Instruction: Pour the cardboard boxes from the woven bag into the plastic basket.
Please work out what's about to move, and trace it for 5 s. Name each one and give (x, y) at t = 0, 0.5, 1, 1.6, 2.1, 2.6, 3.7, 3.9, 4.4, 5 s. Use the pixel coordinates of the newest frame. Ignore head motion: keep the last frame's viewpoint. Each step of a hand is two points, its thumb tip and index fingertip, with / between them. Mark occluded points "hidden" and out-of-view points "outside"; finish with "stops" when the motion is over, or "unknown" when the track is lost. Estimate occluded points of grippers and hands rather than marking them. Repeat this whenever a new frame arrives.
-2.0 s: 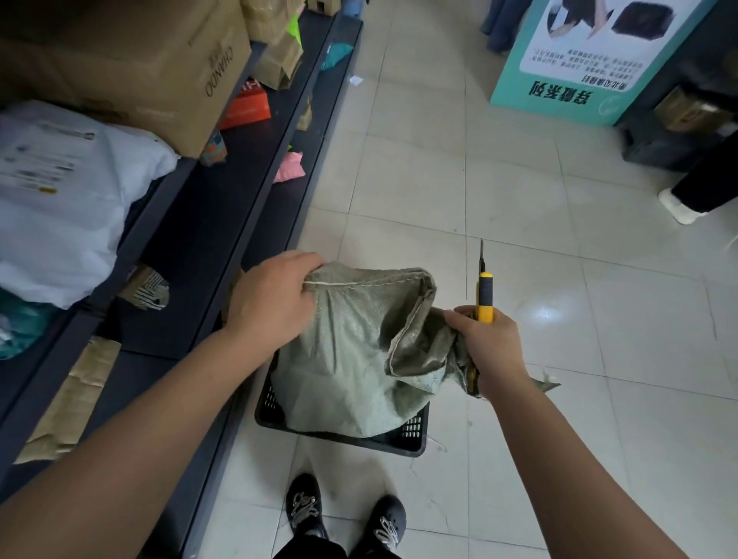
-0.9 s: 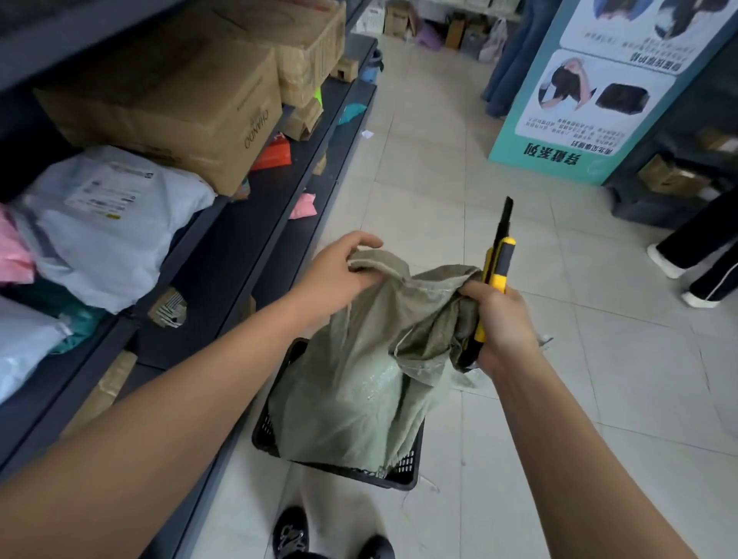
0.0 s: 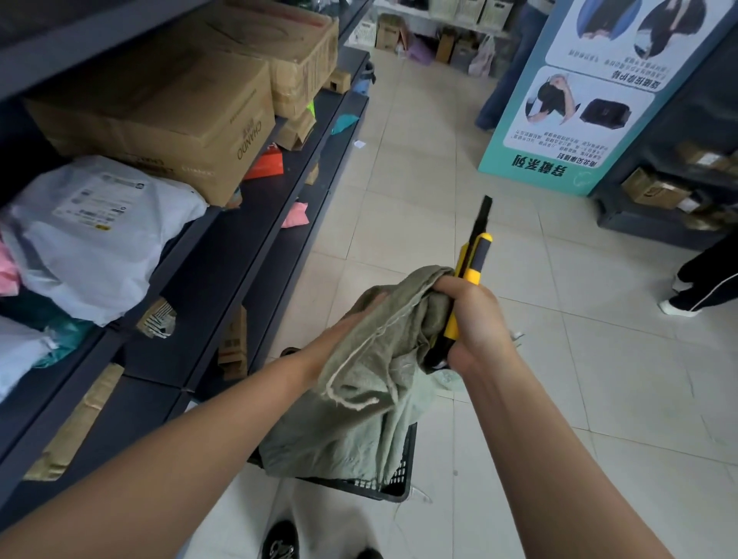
green woven bag: (357, 386) (349, 356) (354, 340) (377, 318) (356, 320) (378, 292) (370, 312) (365, 303) (367, 307) (429, 270)
yellow and black utility knife: (468, 277) (448, 318) (419, 371) (501, 310) (440, 359) (475, 297) (466, 275) (454, 277) (459, 300) (563, 257)
right hand: (426, 285)/(434, 289) (407, 317)/(429, 330) (383, 377)/(387, 371) (455, 310)/(458, 299) (412, 357)/(415, 354) (439, 302)/(440, 291) (429, 260)/(411, 268) (456, 260)/(434, 267) (426, 312)/(435, 308) (502, 248)/(532, 245)

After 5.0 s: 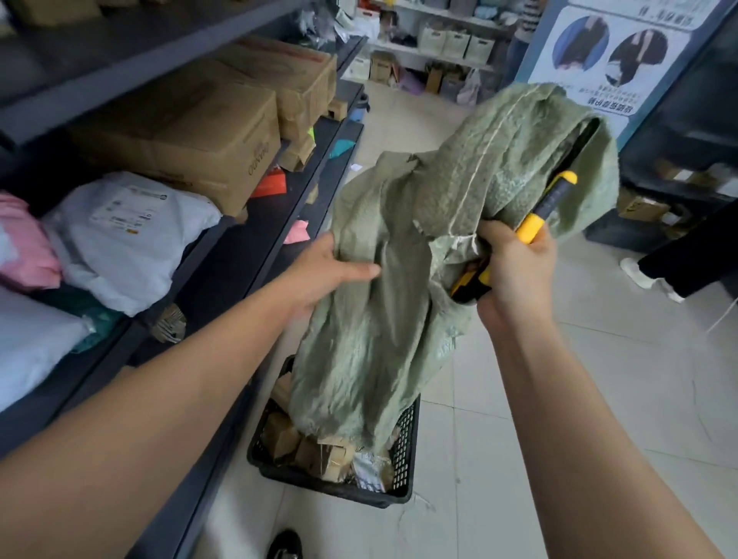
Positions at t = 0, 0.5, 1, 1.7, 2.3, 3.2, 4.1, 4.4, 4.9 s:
green woven bag: (421, 248) (488, 243) (487, 206) (412, 266) (482, 241) (482, 140) (374, 383) (334, 450) outside
yellow and black utility knife: (525, 228) (621, 248) (618, 245) (452, 340) (496, 254) (562, 171) (461, 337) (395, 433) outside
left hand: (379, 272)/(370, 243) (406, 259)/(395, 247) (402, 206)/(408, 177) (397, 160)/(413, 157) (443, 302)/(445, 290) (396, 124)/(386, 122) (411, 463)/(363, 363) (335, 558)/(300, 454) outside
right hand: (478, 225)/(499, 219) (559, 247)/(583, 238) (566, 244)/(587, 240) (416, 306)/(436, 324) (472, 232)/(493, 234) (546, 107)/(513, 139) (404, 366)/(425, 342) (352, 454)/(373, 442) outside

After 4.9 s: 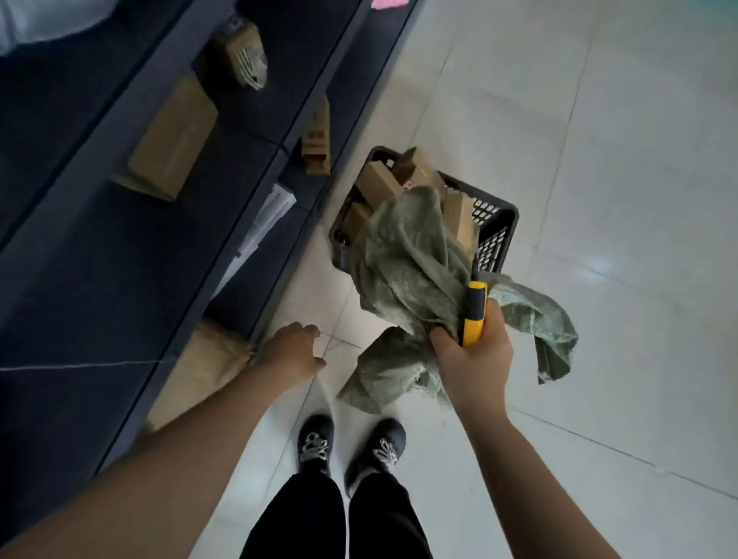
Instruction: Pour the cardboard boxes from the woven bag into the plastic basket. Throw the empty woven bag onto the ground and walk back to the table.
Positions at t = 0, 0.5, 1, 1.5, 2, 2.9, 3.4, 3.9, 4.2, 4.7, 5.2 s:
green woven bag: (421, 294) (359, 356) (337, 350) (339, 350) (381, 353) (502, 323) (500, 301) (511, 306) (538, 313) (692, 320) outside
yellow and black utility knife: (473, 320) (397, 370) (366, 360) (363, 364) (429, 374) (537, 345) (534, 317) (542, 320) (587, 320) outside outside
small cardboard box with white label: (283, 366) (283, 366) (279, 359) (285, 365) (321, 354) (482, 249) (478, 259) (483, 260) (477, 268) stops
left hand: (327, 361)/(319, 336) (312, 384)/(299, 368) (300, 381)/(275, 353) (304, 373)/(279, 345) (347, 361)/(308, 325) (482, 274)/(494, 224) (472, 270)/(497, 249) (494, 268)/(486, 253) (563, 279)/(524, 300) (702, 259)/(683, 250) outside
right hand: (438, 329)/(458, 321) (379, 378)/(388, 368) (353, 368)/(361, 362) (351, 371)/(360, 366) (411, 381)/(424, 380) (516, 343)/(531, 346) (515, 316)/(527, 318) (521, 317)/(534, 322) (555, 314)/(569, 314) outside outside

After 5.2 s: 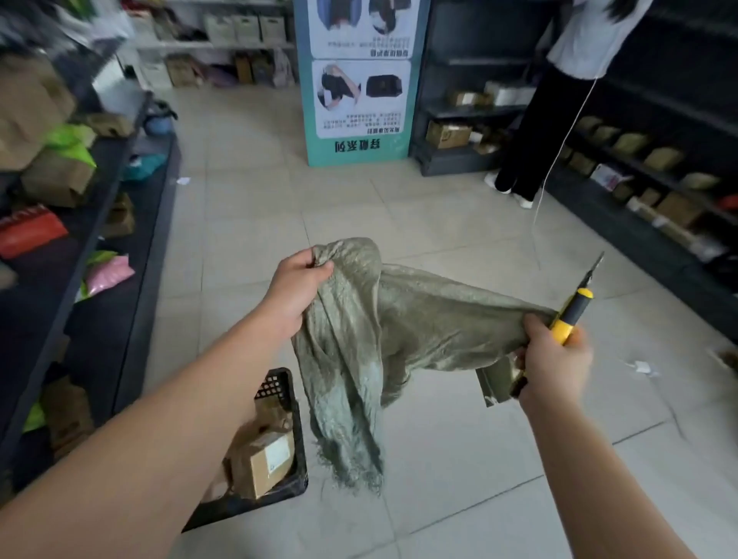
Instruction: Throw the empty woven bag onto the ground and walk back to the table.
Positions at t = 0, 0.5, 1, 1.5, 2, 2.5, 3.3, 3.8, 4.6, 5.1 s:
green woven bag: (386, 334) (390, 267) (378, 209) (407, 144) (413, 101) (387, 54) (374, 54) (384, 4) (392, 19) (371, 28)
yellow and black utility knife: (562, 328) (594, 238) (506, 153) (492, 103) (476, 55) (442, 6) (389, 8) (407, 2) outside outside
left hand: (333, 268)/(343, 260) (310, 194)/(328, 175) (332, 130)/(332, 129) (356, 84)/(356, 83) (355, 64)/(358, 58) outside (369, 97)/(359, 111) outside (387, 11)/outside (341, 6)/(342, 1)
right hand: (529, 320)/(540, 334) (556, 229)/(572, 244) (494, 178)/(495, 161) (494, 115)/(496, 99) (477, 71)/(477, 64) (433, 16)/(433, 13) (379, 12)/(385, 7) (396, 7)/(400, 3) (396, 4)/outside (404, 7)/(404, 5)

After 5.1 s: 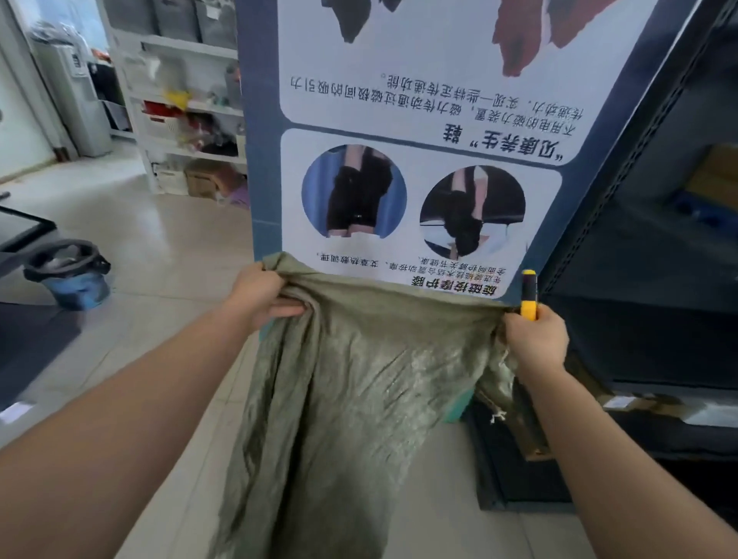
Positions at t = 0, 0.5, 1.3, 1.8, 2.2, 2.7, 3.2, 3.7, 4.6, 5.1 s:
green woven bag: (363, 386) (388, 307) (361, 364) (356, 363) (348, 385) hidden hidden hidden hidden hidden
yellow and black utility knife: (528, 305) (492, 271) (410, 352) (389, 343) (341, 350) (166, 470) hidden hidden hidden hidden
left hand: (286, 283)/(297, 266) (320, 265)/(324, 272) (328, 351)/(326, 358) (318, 343)/(311, 349) (259, 380)/(243, 383) outside unknown
right hand: (512, 321)/(511, 322) (478, 279)/(479, 280) (401, 359)/(403, 355) (383, 346)/(388, 344) (340, 353)/(334, 354) (192, 456)/(157, 477) unknown

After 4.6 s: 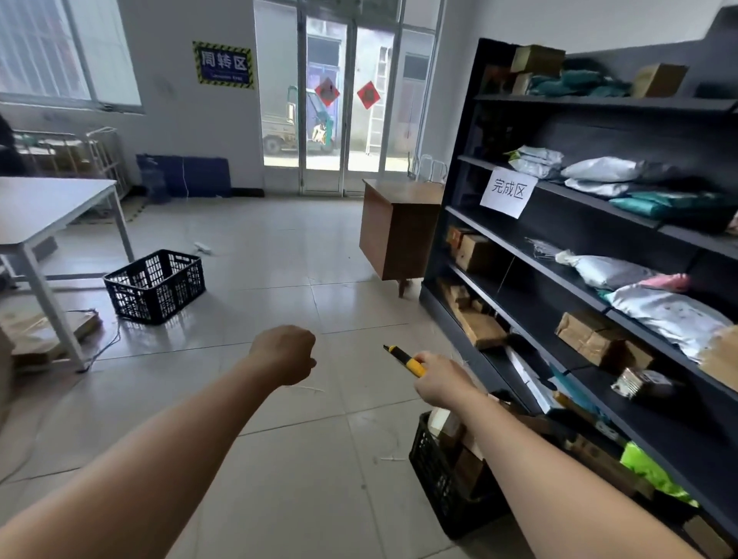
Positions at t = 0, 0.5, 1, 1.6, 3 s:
yellow and black utility knife: (414, 367) (386, 293) (400, 242) (401, 205) (401, 188)
left hand: (311, 358)/(303, 346) (315, 281)/(310, 277) (349, 232)/(343, 231) (365, 195)/(361, 195) (381, 180)/(378, 182)
right hand: (421, 380)/(409, 362) (391, 299)/(384, 294) (402, 245)/(397, 244) (401, 208)/(398, 206) (400, 188)/(402, 188)

